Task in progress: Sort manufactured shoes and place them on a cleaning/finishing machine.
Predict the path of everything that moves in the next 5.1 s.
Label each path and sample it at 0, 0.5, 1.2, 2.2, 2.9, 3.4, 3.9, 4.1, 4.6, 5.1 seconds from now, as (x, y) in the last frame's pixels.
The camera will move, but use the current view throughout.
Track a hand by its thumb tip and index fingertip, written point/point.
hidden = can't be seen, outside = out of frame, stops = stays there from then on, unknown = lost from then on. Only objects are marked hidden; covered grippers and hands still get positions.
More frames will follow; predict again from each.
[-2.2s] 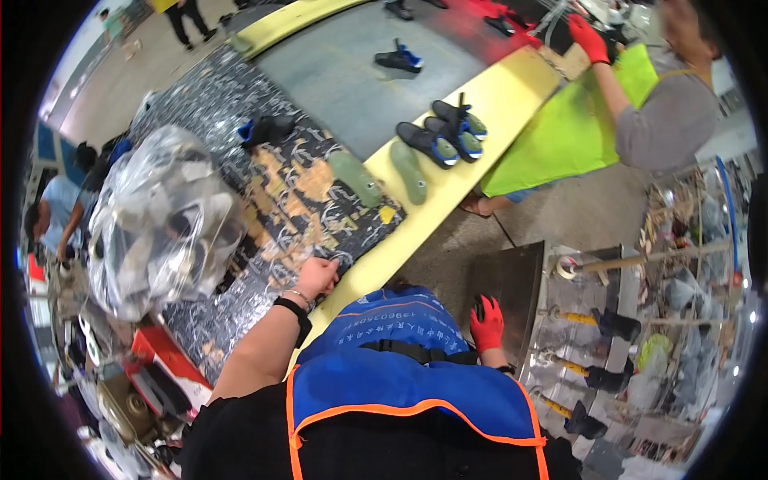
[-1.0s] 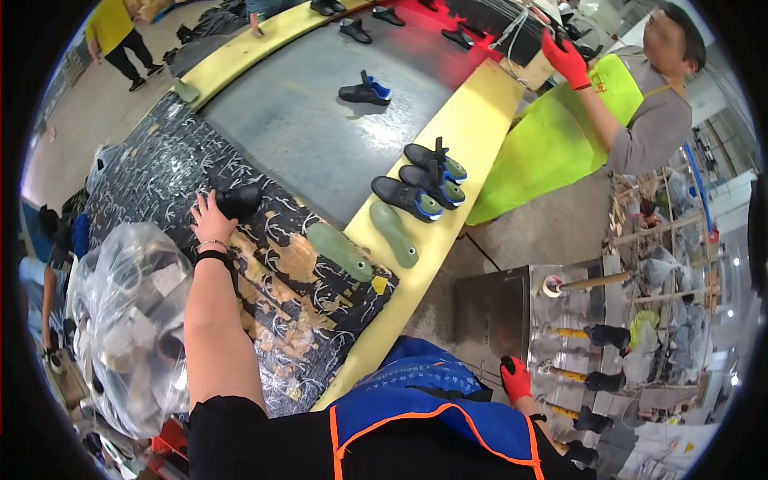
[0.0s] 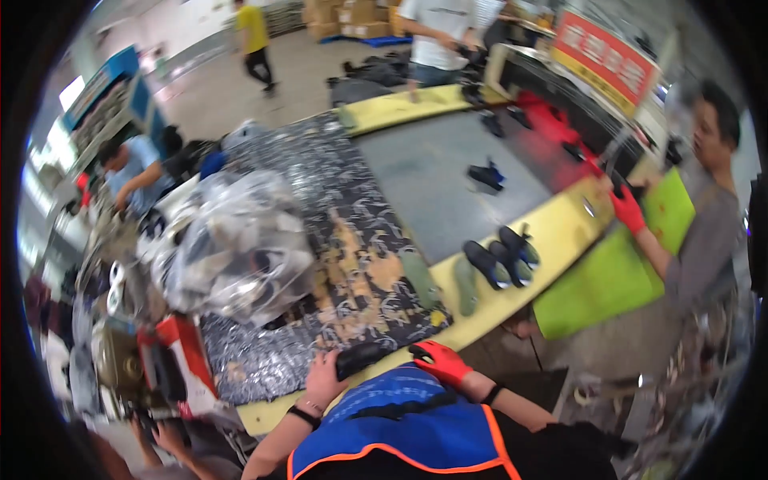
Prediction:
black shoe upper with blue lining: (358, 359) (392, 353) (433, 382) (478, 376) (446, 364) (370, 301) (366, 301) stops
green shoe last: (420, 278) (420, 278) (420, 278) (420, 278) (420, 278) (420, 278) (420, 278) (420, 278) (423, 274) (461, 292)
left hand: (348, 383)/(338, 352) (372, 373)/(391, 336) (414, 396)/(433, 364) (464, 382)/(462, 360) (431, 372)/(438, 362) (368, 321)/(368, 309) (366, 328)/(361, 326) (367, 329)/(360, 327) (361, 332)/(354, 325) (361, 330)/(351, 324)
right hand: (417, 361)/(414, 346) (398, 356)/(403, 327) (431, 374)/(444, 356) (462, 387)/(504, 365) (454, 370)/(463, 355) (493, 402)/(494, 399) (477, 379)/(484, 372) (444, 340)/(450, 321) (429, 307)/(422, 291) (469, 325)/(470, 309)

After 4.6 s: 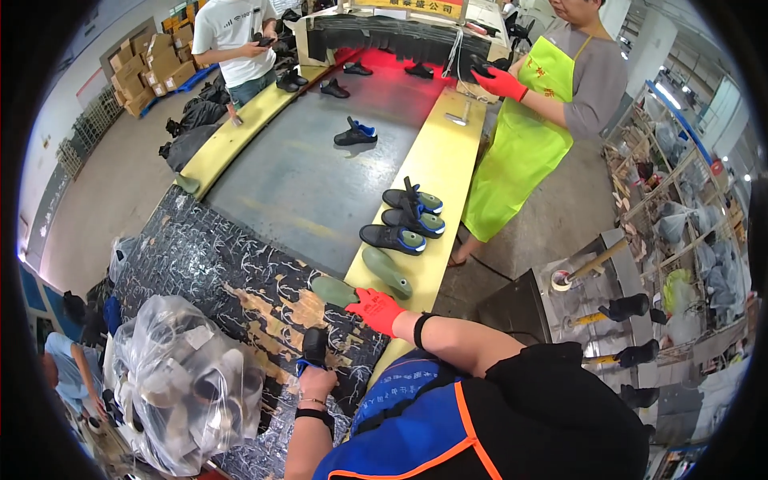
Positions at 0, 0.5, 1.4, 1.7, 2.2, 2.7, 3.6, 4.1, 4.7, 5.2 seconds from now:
black shoe upper with blue lining: (313, 350) (312, 353) (302, 337) (294, 342) (307, 354) (312, 357) (312, 354) stops
green shoe last: (338, 293) (384, 283) stops
left hand: (330, 376)/(320, 374) (329, 376)/(317, 375) (323, 360)/(312, 360) (316, 365)/(305, 366) (325, 373)/(320, 372) (331, 371)/(331, 373) (334, 371)/(331, 374) (334, 371)/(328, 375) stops
right hand: (366, 318)/(349, 308) (412, 305)/(403, 291) (596, 393)/(593, 392) (632, 346)/(641, 367) (639, 341)/(647, 351) (642, 332)/(658, 336) (640, 354)/(648, 355) (628, 339)/(633, 339) (637, 338)/(639, 336) (637, 341)/(635, 340)

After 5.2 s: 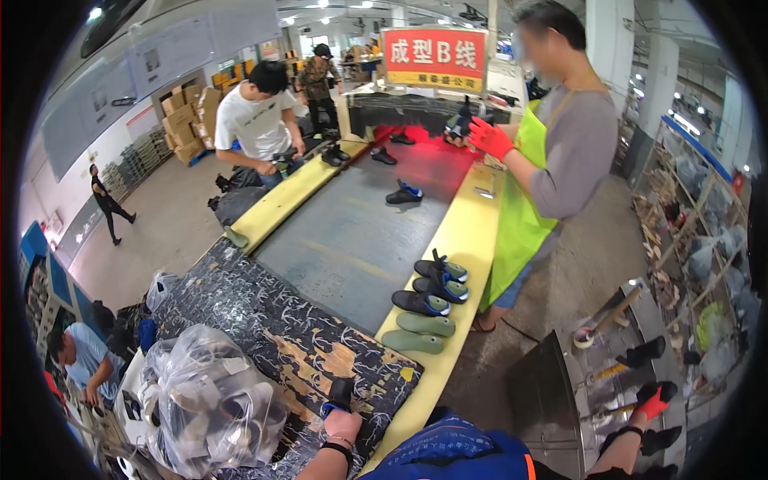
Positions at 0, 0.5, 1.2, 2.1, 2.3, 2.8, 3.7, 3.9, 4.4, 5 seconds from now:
black shoe upper with blue lining: (338, 397) (329, 397) (321, 396) (339, 394) (338, 396) (340, 394) (330, 394) (338, 392) stops
black shoe upper with blue lining: (655, 392) (653, 393) (652, 388) (655, 397) (655, 394) (655, 406) (682, 375) (639, 391) (635, 381) (616, 357)
black shoe upper with blue lining: (642, 353) (642, 353) (642, 353) (642, 353) (642, 353) (642, 353) (642, 353) (642, 353) (643, 352) (618, 284)
left hand: (352, 415)/(347, 417) (346, 415)/(337, 420) (345, 413)/(336, 414) (352, 413)/(345, 417) (352, 414)/(345, 416) (348, 409)/(344, 412) (359, 399)/(350, 399) (348, 410)/(339, 413) stops
right hand: (662, 383)/(660, 383) (654, 390)/(665, 393) (655, 384)/(669, 387) (660, 392)/(666, 398) (660, 393)/(669, 398) (662, 403)/(673, 417) (695, 378)/(705, 377) (661, 362)/(684, 350) (655, 343)/(669, 341) (637, 320)/(650, 292)

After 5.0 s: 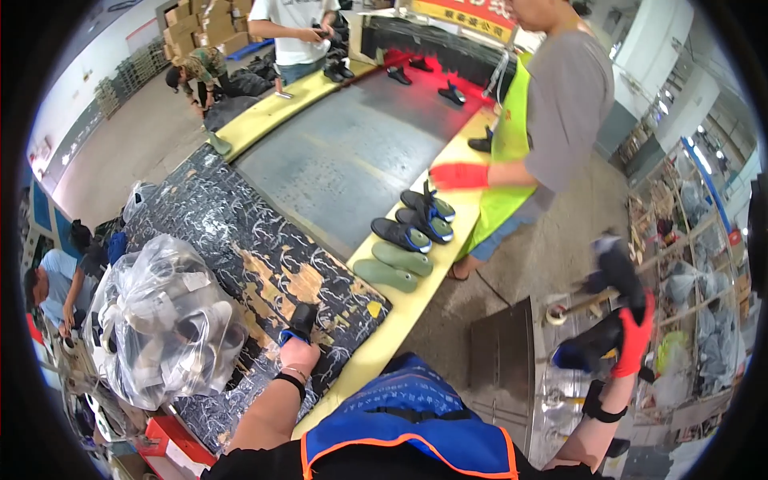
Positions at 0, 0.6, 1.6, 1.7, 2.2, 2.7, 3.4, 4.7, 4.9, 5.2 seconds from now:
black shoe upper with blue lining: (590, 344) (361, 219) (376, 180) stops
black shoe upper with blue lining: (614, 270) (268, 117) (269, 98) (269, 98) (269, 98) (269, 98) (269, 98) hidden hidden hidden
black shoe upper with blue lining: outside outside outside outside outside outside outside outside (592, 477) (600, 455)
right hand: (619, 313)/(638, 290) (378, 193)/(376, 200) (476, 395)/(478, 401) (479, 405)/(479, 412) (470, 392)/(470, 394) (481, 398)/(480, 402) (478, 401)/(476, 406) (615, 478)/(610, 479) (599, 468)/(609, 470) (617, 435)/(630, 436)

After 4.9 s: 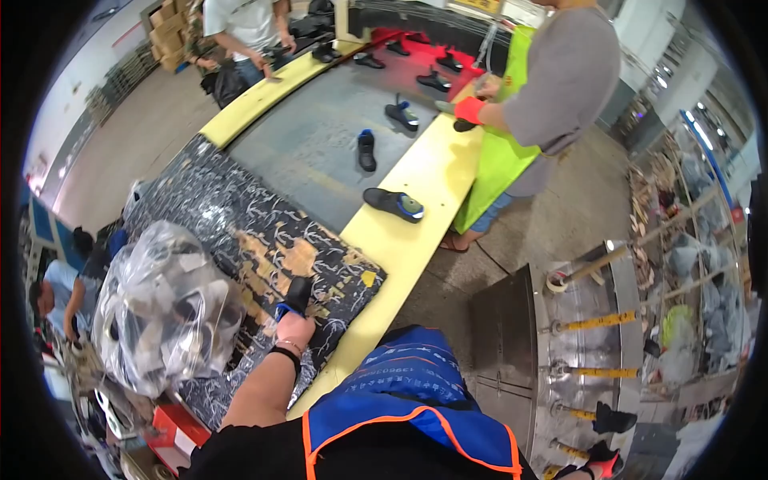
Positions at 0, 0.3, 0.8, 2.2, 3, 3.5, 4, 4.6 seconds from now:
black shoe upper with blue lining: (294, 299) (298, 301) (296, 301) (271, 285) (272, 280) (264, 298) stops
black shoe upper with blue lining: (602, 455) (610, 431) (622, 381) (296, 295) stops
black shoe upper with blue lining: (613, 419) (613, 419) (613, 419) (613, 419) (620, 418) (529, 311) (376, 319) (320, 296)
left hand: (308, 319)/(301, 322) (313, 320)/(307, 317) (314, 321)/(308, 321) (285, 310)/(280, 307) (282, 304)/(275, 300) (306, 317)/(294, 304) (357, 349)/(362, 337) (334, 334)/(325, 320)
right hand: (610, 446)/(620, 448) (627, 410)/(641, 411) (632, 384)/(648, 391) (520, 372)/(508, 374) (627, 411)/(628, 415) (543, 308)/(549, 299) (384, 311)/(374, 305) (457, 302)/(447, 307)

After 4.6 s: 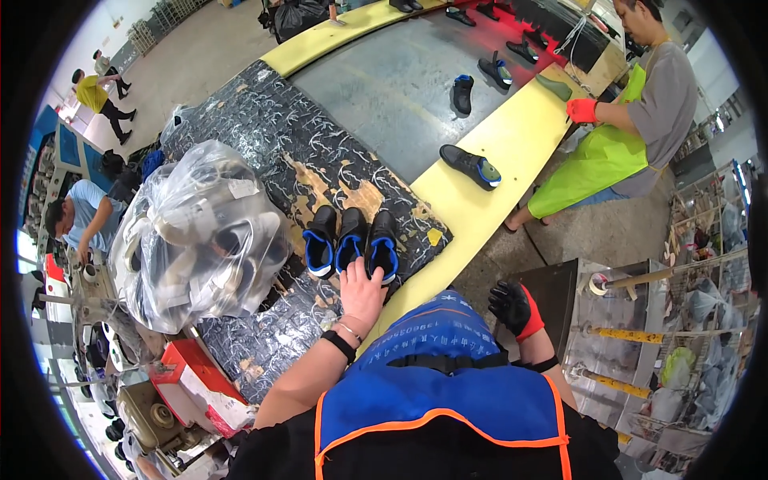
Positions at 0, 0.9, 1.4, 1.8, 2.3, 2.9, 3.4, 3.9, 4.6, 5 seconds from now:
black shoe upper with blue lining: (319, 241) (319, 241) (319, 241) (319, 241) (319, 241) (319, 241) (316, 249) (310, 208) (330, 234) (320, 230)
black shoe upper with blue lining: (350, 240) (350, 240) (350, 240) (350, 240) (350, 240) (350, 240) (391, 247) (389, 214) (393, 237) (374, 258)
black shoe upper with blue lining: (382, 246) (426, 242) (359, 234) (358, 235) (358, 235) (358, 235) (359, 230) (362, 192) (363, 215) (350, 217)
left hand: (384, 288)/(379, 273) (407, 297)/(423, 285) (375, 280)/(371, 265) (360, 281)/(350, 255) (357, 276)/(348, 258) (364, 277)/(351, 262) (379, 270)/(356, 257) (369, 244)/(357, 228) (371, 261)/(364, 252) (371, 264)/(371, 257)
right hand: (513, 281)/(500, 283) (500, 297)/(491, 297) (501, 301)/(492, 300) (488, 297)/(480, 297) (473, 300)/(469, 301) (470, 300)/(464, 299) (473, 296)/(466, 295) (482, 297)/(475, 297) (505, 363)/(504, 362) (499, 346)/(502, 344)

